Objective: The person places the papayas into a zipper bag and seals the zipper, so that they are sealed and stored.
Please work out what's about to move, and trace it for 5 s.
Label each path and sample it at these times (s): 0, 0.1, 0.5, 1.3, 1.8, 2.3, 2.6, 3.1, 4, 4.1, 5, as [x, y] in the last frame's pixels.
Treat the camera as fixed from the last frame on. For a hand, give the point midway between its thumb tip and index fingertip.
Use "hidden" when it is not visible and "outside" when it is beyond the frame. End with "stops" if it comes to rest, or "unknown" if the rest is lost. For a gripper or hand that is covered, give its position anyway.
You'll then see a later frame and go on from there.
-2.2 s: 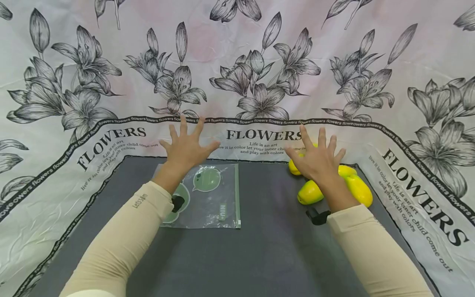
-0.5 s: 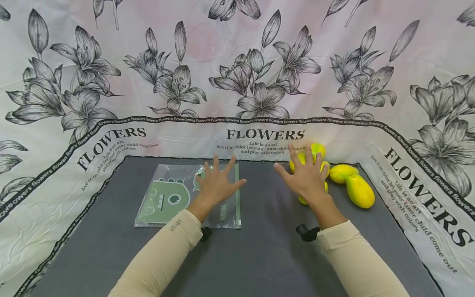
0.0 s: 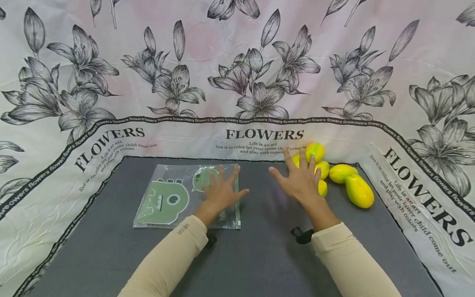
clear zipper bag with green cartoon print: [189, 196] [189, 196] [189, 196] [189, 196] [195, 196] [192, 196] [194, 196] [203, 195] [214, 196] stops

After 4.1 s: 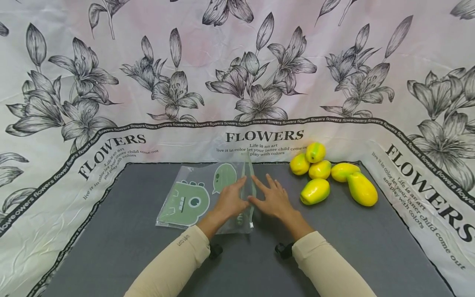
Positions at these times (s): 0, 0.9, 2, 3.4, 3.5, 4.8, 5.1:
left hand: [251, 188] [243, 178] stops
right hand: [254, 185] [260, 187] [263, 187] [292, 174] [300, 171] [323, 183] [323, 185]

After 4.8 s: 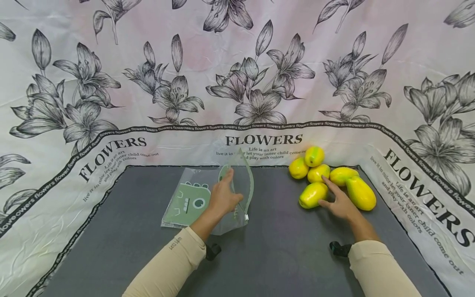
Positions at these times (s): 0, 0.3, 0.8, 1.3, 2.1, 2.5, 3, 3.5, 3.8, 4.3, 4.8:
yellow papaya: [313, 196] [313, 195] [312, 196] [310, 193] [296, 174] [280, 170] [263, 169] [255, 172] [252, 175] [250, 174] [248, 174]
right hand: [322, 186] [322, 188] [321, 192] [321, 189] [310, 172] [293, 166] [275, 164] [267, 168] [263, 170] [261, 170] [259, 168]

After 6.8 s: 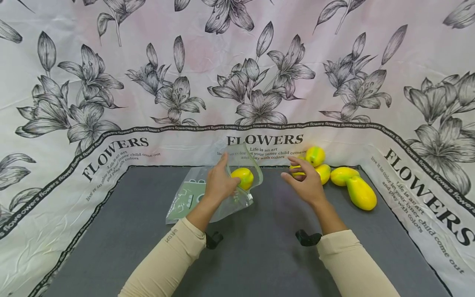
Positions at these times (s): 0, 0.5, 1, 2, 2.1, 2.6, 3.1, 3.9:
yellow papaya: [361, 193] [361, 193] [361, 193] [361, 193] [361, 193] [361, 192] [363, 194] [353, 180]
right hand: [288, 165] [313, 166] [345, 168] [373, 189] [372, 190] [372, 193] [373, 194] [369, 180]

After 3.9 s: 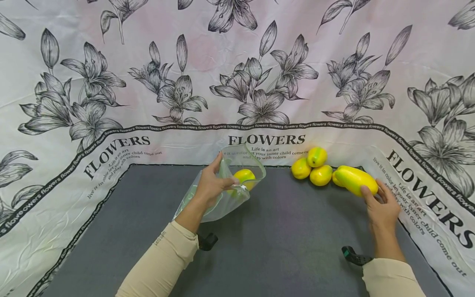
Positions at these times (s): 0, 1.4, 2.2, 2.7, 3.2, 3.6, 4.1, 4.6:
yellow papaya: [243, 181] [245, 184] [244, 185] [246, 187] [244, 189] [239, 195] [237, 198] [236, 200]
yellow papaya: [356, 181] [282, 159] [265, 160] [259, 160] [255, 162] [253, 170] [253, 174] [252, 178]
right hand: [371, 181] [298, 156] [279, 157] [270, 156] [267, 157] [267, 158] [273, 158] [296, 159]

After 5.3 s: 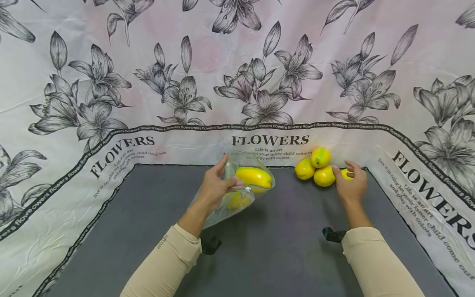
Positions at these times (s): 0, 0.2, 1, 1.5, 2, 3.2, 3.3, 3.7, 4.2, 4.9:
yellow papaya with green streak: [348, 176] [348, 176] [348, 176] [351, 177] [350, 177] [349, 186] [349, 186] [349, 188] [352, 182] [334, 167]
right hand: [343, 164] [352, 165] [365, 173] [364, 173] [364, 170] [366, 182] [365, 183] [365, 185] [369, 179] [354, 166]

